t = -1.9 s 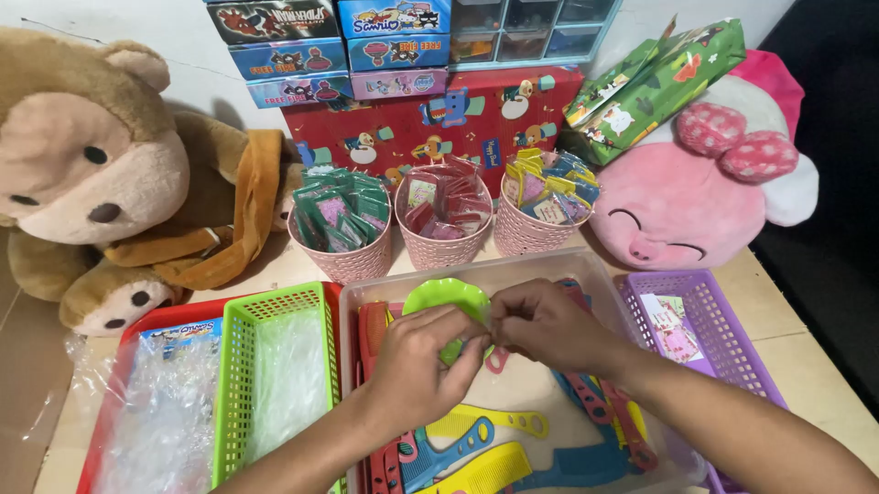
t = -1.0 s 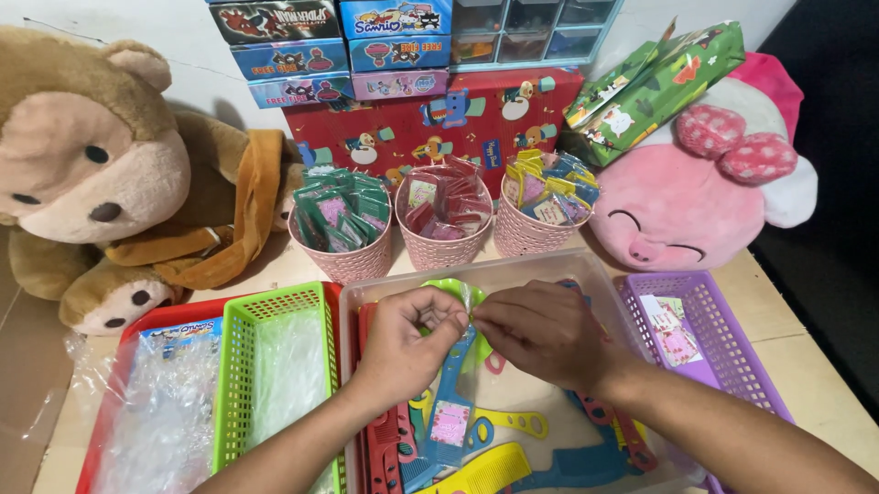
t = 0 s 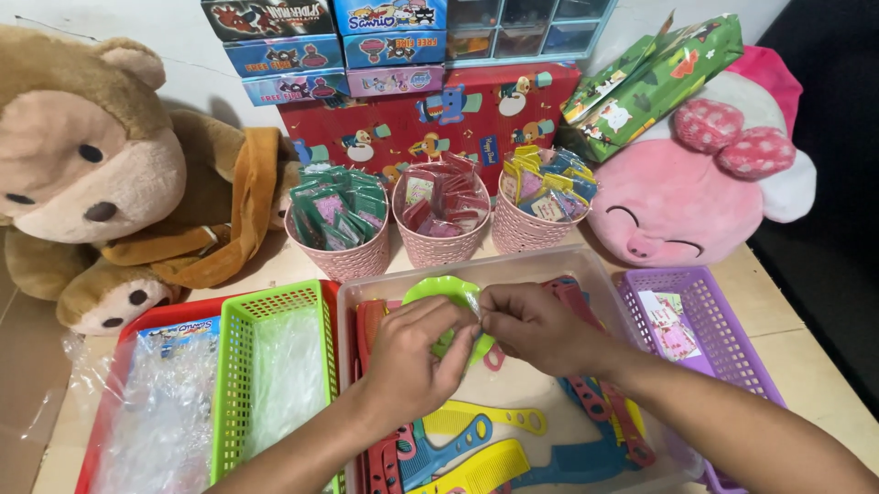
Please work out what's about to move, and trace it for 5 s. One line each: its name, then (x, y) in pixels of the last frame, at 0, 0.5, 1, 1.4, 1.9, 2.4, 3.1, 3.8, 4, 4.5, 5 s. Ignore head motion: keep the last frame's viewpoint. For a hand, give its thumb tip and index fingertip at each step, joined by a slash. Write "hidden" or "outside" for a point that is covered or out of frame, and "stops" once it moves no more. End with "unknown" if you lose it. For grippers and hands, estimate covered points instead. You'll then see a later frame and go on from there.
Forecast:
blue comb in clear sleeve with pink label: (460, 371) (464, 350) (497, 334) (553, 294) (529, 276) (583, 275) (632, 275) (596, 280) (577, 272) (548, 264) (515, 255)
left hand: (473, 325)/(472, 331) (451, 296)/(455, 293) (443, 286)/(447, 291) (474, 324)/(495, 332) (489, 337)/(492, 336) (564, 346)/(581, 340) (617, 341)/(623, 312) (602, 366)/(606, 324) (572, 339)/(580, 327) (539, 326)/(555, 319) (513, 310)/(504, 294)
right hand: (479, 320)/(494, 334) (471, 337)/(470, 325) (528, 361)/(508, 334) (573, 287)/(585, 247) (543, 304)/(547, 278) (596, 292)/(592, 288) (650, 300)/(648, 297) (603, 323)/(588, 312) (591, 332)/(574, 319) (563, 297)/(561, 301) (544, 275)/(528, 300)

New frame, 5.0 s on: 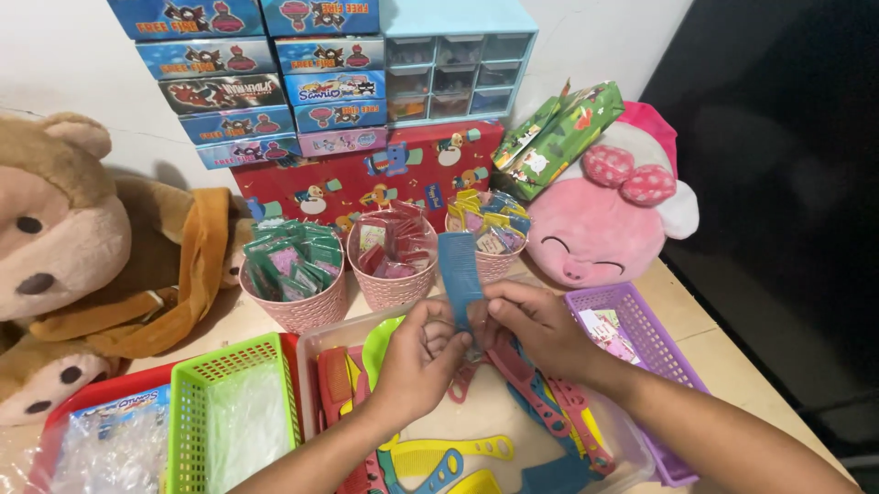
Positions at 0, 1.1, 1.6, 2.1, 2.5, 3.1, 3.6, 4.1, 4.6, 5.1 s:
blue comb in clear sleeve with pink label: (463, 285) (476, 308) (483, 297) (469, 297) (473, 294) (477, 298) (480, 302) (477, 300) (477, 295) (469, 286)
left hand: (467, 336)/(457, 323) (481, 349)/(482, 349) (481, 352)/(487, 352) (469, 347)/(472, 331) (461, 345)/(463, 315) (465, 348)/(464, 311) (469, 354)/(471, 315) (465, 351)/(462, 310) (461, 344)/(465, 334) (461, 341)/(464, 347)
right hand: (489, 299)/(478, 324) (478, 333)/(472, 302) (474, 328)/(483, 322) (481, 321)/(483, 332) (482, 324)/(480, 330) (485, 324)/(478, 307) (487, 313)/(480, 316) (482, 317)/(482, 322) (475, 334)/(480, 331) (476, 328)/(472, 317)

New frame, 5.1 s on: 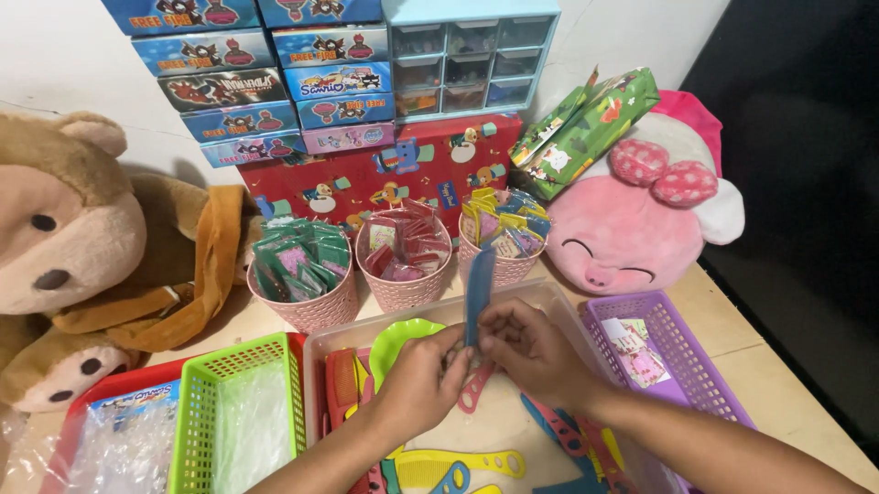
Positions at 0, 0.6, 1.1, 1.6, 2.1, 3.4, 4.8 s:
blue comb in clear sleeve with pink label: (478, 295) (498, 260) (494, 218) (505, 228) hidden (494, 247) (494, 247)
left hand: (468, 353)/(471, 360) (505, 347)/(502, 293) (489, 249)/(472, 172) (482, 258)/(498, 209) (483, 258)/(496, 227) (204, 459)/(190, 389) (387, 362)/(392, 377)
right hand: (485, 341)/(481, 328) (494, 308)/(496, 288) (498, 248)/(514, 243) (504, 232)/(511, 209) (502, 239)/(508, 235) (243, 436)/(251, 425) (421, 350)/(417, 330)

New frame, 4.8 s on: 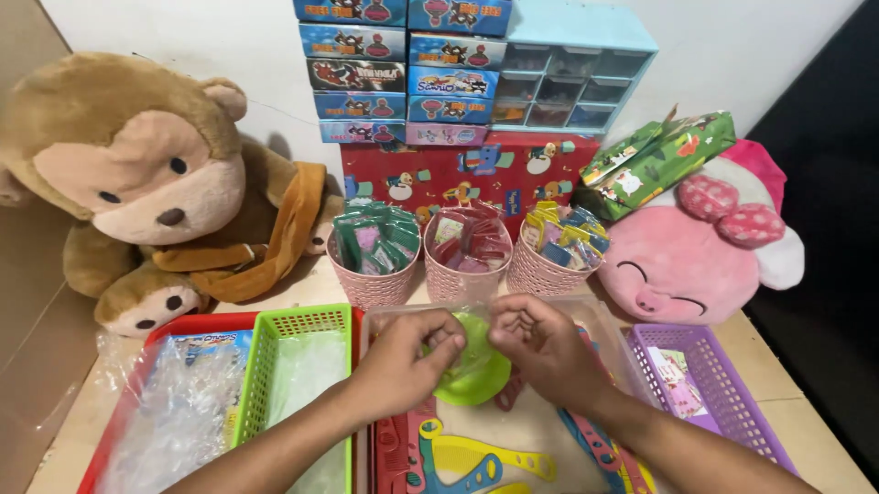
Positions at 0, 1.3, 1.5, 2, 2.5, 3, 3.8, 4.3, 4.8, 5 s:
clear plastic sleeve: (474, 336) (489, 351) (492, 354) (485, 357) (489, 360) (489, 355) (488, 353) (518, 341) (621, 374) (634, 391)
left hand: (460, 340)/(463, 355) (488, 326)/(482, 362) (486, 332)/(485, 341) (488, 334)/(490, 337) (487, 336)/(484, 346) (488, 337)/(477, 344) (484, 329)/(486, 347) (511, 334)/(509, 354) (615, 364)/(613, 370) (638, 363)/(638, 362)
right hand: (492, 334)/(488, 317) (502, 335)/(506, 354) (507, 334)/(515, 357) (496, 358)/(483, 345) (499, 347)/(501, 355) (501, 349)/(514, 363) (506, 331)/(511, 347) (560, 298)/(562, 318) (668, 361)/(662, 369) (657, 354)/(645, 348)

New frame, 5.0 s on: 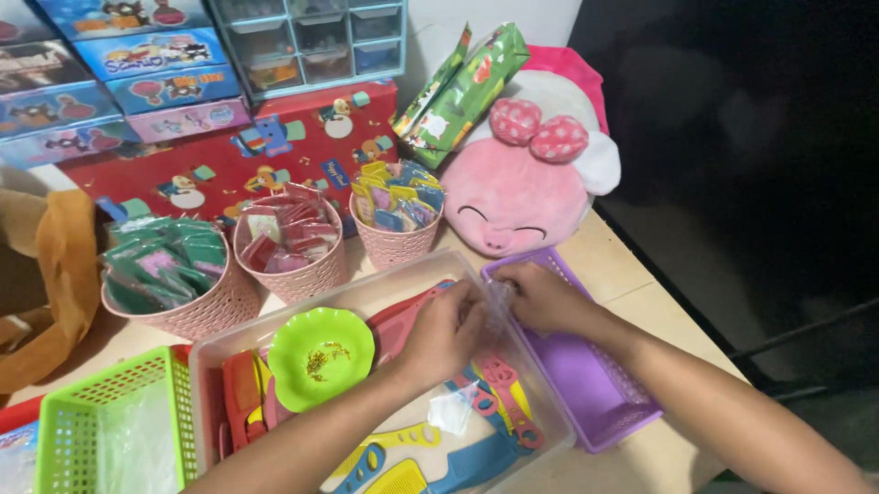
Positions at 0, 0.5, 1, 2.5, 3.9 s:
clear plastic sleeve: (483, 336) (500, 324) (501, 316) (314, 371) (311, 372)
left hand: (481, 308)/(485, 306) (502, 292)/(503, 297) (502, 286)/(506, 288) (303, 348)/(307, 360) (306, 354)/(303, 366)
right hand: (502, 293)/(492, 288) (522, 303)/(515, 295) (521, 299)/(520, 293) (325, 352)/(334, 347) (323, 349)/(324, 341)

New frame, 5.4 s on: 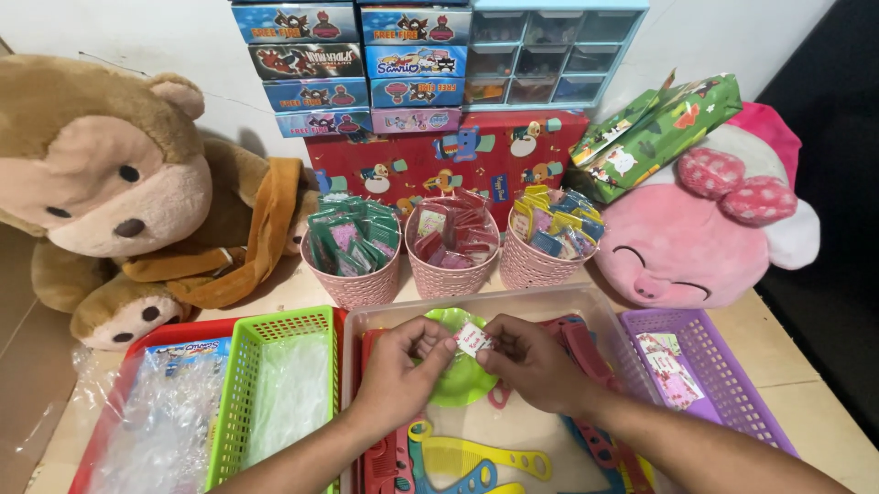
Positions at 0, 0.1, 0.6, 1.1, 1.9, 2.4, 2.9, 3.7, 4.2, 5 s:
small printed label card: (472, 339) (472, 337) (477, 334) (478, 339) (479, 336) (478, 337) (481, 339) (506, 325) (487, 339) (492, 337)
right hand: (477, 355)/(482, 353) (478, 352)/(488, 352) (480, 350)/(488, 348) (482, 347)/(490, 344) (479, 348)/(487, 348) (478, 348)/(475, 330) (475, 351)/(472, 355) (497, 335)/(496, 337) (493, 338)/(495, 334) (492, 337)/(502, 337)

